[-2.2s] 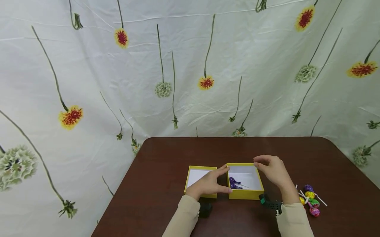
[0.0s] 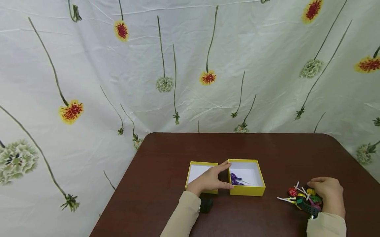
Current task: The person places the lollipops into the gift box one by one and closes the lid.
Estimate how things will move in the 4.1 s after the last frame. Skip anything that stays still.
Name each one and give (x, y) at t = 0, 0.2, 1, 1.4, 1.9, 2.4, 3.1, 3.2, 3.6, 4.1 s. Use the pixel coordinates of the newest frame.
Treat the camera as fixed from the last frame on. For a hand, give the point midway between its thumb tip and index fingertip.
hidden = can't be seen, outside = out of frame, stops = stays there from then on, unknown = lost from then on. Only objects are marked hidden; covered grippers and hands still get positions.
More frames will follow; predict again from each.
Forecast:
purple lollipop: hidden hidden (305, 167) (290, 159) (268, 155) (246, 160) (234, 168) stops

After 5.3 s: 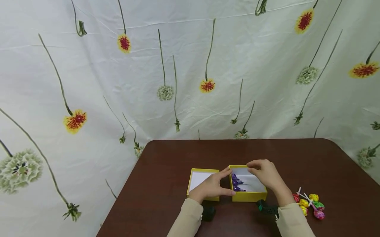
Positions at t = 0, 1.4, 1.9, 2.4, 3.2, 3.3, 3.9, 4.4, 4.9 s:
yellow lollipop: (313, 197) hidden hidden (312, 193) (302, 180) (300, 179) (283, 174) (269, 171) (253, 169)

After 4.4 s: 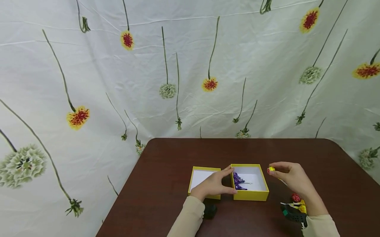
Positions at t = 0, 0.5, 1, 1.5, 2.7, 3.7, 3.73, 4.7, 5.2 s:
yellow lollipop: (271, 170) (255, 168) (244, 172) (240, 176) (237, 181) stops
right hand: (260, 169) (245, 167) (236, 172) (232, 176) (229, 181) (239, 171) (240, 170) (277, 179) (286, 189)

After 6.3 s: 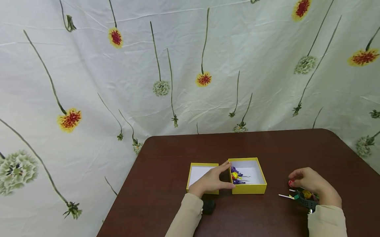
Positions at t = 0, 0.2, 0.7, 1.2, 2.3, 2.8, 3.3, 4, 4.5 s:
red lollipop: (292, 184) (290, 183) (286, 181) (281, 176) (259, 166) (248, 169) (240, 176) (236, 180) (236, 180)
right hand: (282, 181) (280, 181) (276, 179) (271, 175) (249, 165) (239, 168) (231, 175) (228, 179) (228, 180)

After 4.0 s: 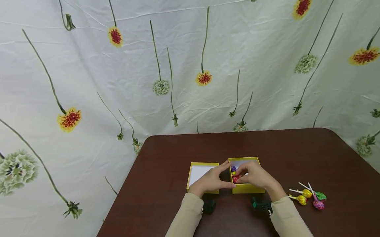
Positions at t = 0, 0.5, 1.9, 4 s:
right hand: (228, 179) (228, 180) (259, 165) unknown

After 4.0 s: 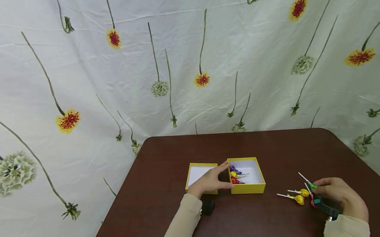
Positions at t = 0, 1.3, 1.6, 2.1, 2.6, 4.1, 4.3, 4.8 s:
green lollipop: hidden (305, 166) (299, 162) (290, 159) (279, 155) (246, 157) (243, 158) (236, 162)

